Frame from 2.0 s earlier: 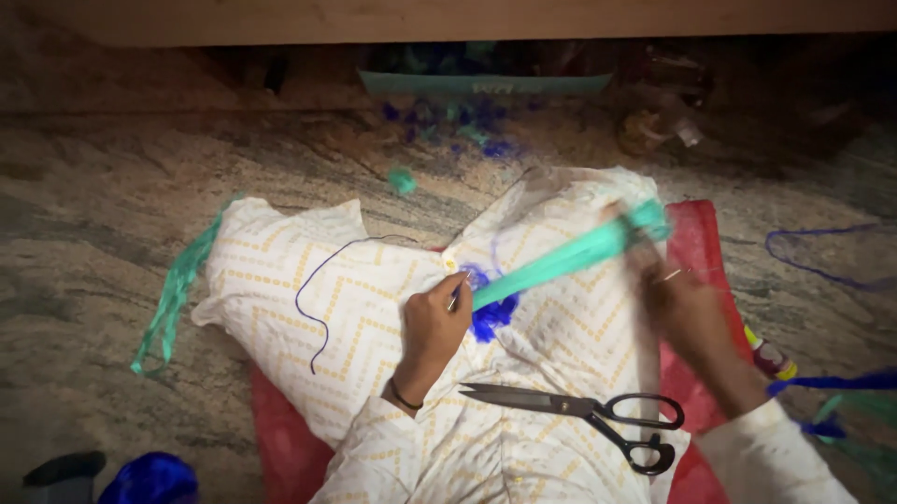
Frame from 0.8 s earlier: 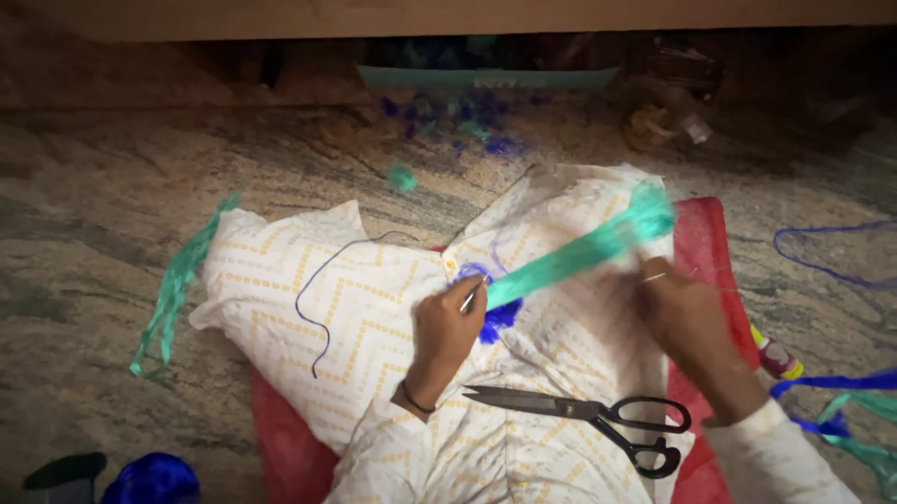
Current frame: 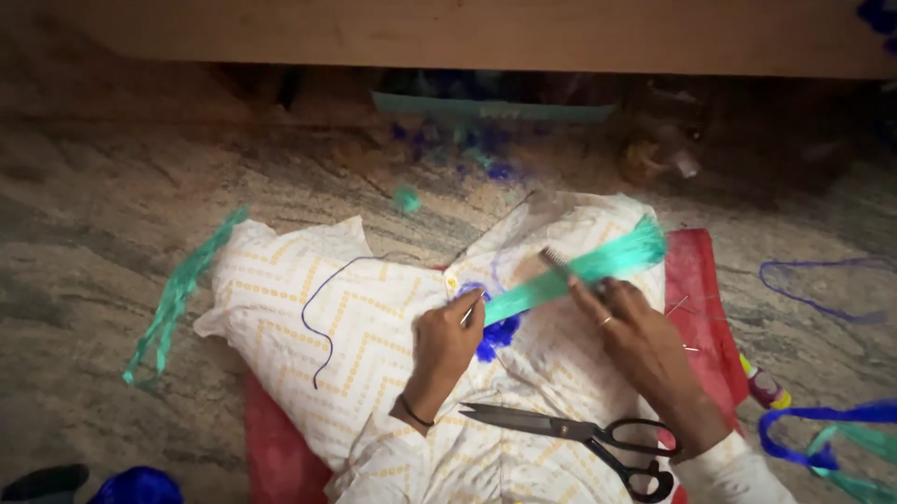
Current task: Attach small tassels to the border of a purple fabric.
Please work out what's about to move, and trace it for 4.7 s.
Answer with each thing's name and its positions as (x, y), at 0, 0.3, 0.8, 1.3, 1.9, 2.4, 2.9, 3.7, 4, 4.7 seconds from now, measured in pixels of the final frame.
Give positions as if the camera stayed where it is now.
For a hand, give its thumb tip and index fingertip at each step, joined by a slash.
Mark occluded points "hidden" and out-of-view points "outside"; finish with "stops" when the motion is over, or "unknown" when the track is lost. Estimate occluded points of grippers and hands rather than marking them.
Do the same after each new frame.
dark brown comb: (568, 274) (702, 235) (679, 250) (661, 239) (702, 218) (692, 224) (651, 243) (665, 243) (657, 253) (677, 236)
left hand: (482, 303)/(483, 294) (488, 302)/(488, 293) (478, 299)/(469, 295) (481, 299)/(481, 289) (470, 296)/(470, 286) (462, 302)/(462, 295) (462, 300)/(462, 295) (460, 300)/(460, 296) (464, 302)/(464, 298) (469, 300)/(471, 293)
right hand: (616, 305)/(608, 259) (661, 276)/(679, 230) (650, 273)/(670, 229) (674, 287)/(670, 236) (678, 278)/(680, 243) (681, 269)/(686, 221) (670, 281)/(674, 236) (680, 272)/(687, 232) (661, 286)/(666, 244) (669, 282)/(674, 232)

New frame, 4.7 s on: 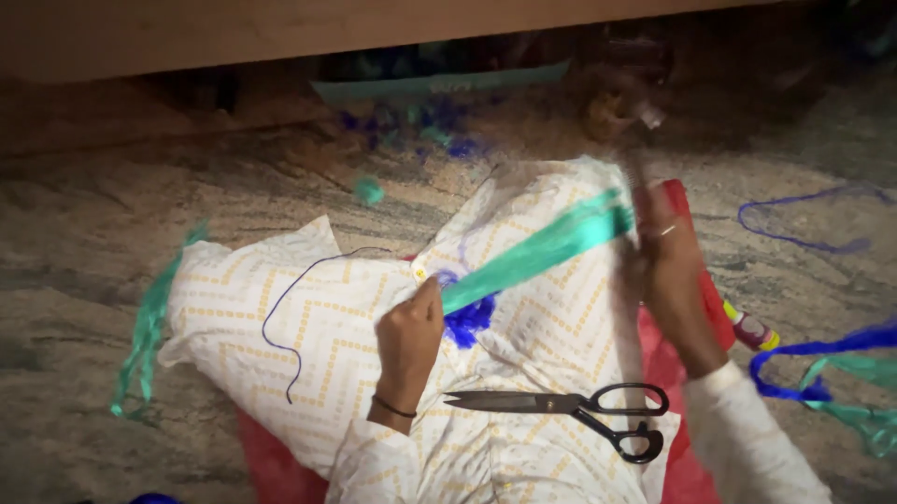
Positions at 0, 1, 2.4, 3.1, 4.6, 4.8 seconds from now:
dark brown comb: (641, 193) (635, 222) hidden hidden (694, 227) hidden
left hand: (436, 287)/(438, 279) (435, 288)/(435, 274) (438, 286)/(438, 275) (439, 283)/(439, 271) (428, 280)/(425, 268) (444, 267)/(437, 254)
right hand: (638, 242)/(636, 190) (648, 259)/(647, 241) (656, 266)/(662, 262) (612, 235)/(612, 224) (689, 258)/(694, 250) (666, 282)/(670, 266)

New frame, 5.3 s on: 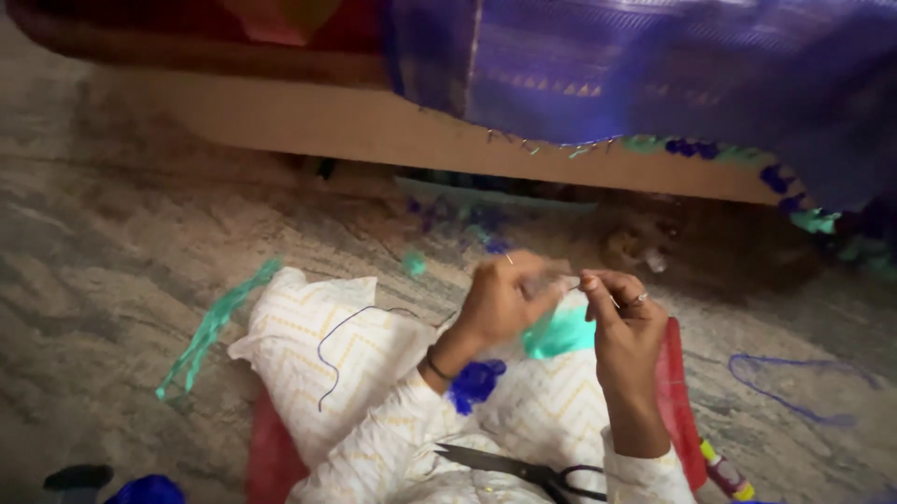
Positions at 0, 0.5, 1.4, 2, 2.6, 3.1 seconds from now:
teal silk thread bundle: (558, 330) (556, 322) (555, 253) (555, 262) (538, 216) (544, 260)
purple silk fabric with tasseled border: (659, 73) (634, 73) (606, 115) (610, 128) (617, 112) (618, 93)
left hand: (560, 277)/(558, 260) (547, 170)/(552, 167) (547, 193)/(545, 193) (553, 196)/(551, 199) (550, 217)/(562, 172) (572, 185)/(587, 171)
right hand: (589, 280)/(584, 275) (595, 276)/(589, 265) (559, 192)/(563, 189) (554, 192)/(562, 188) (575, 189)/(577, 188) (601, 177)/(597, 178)

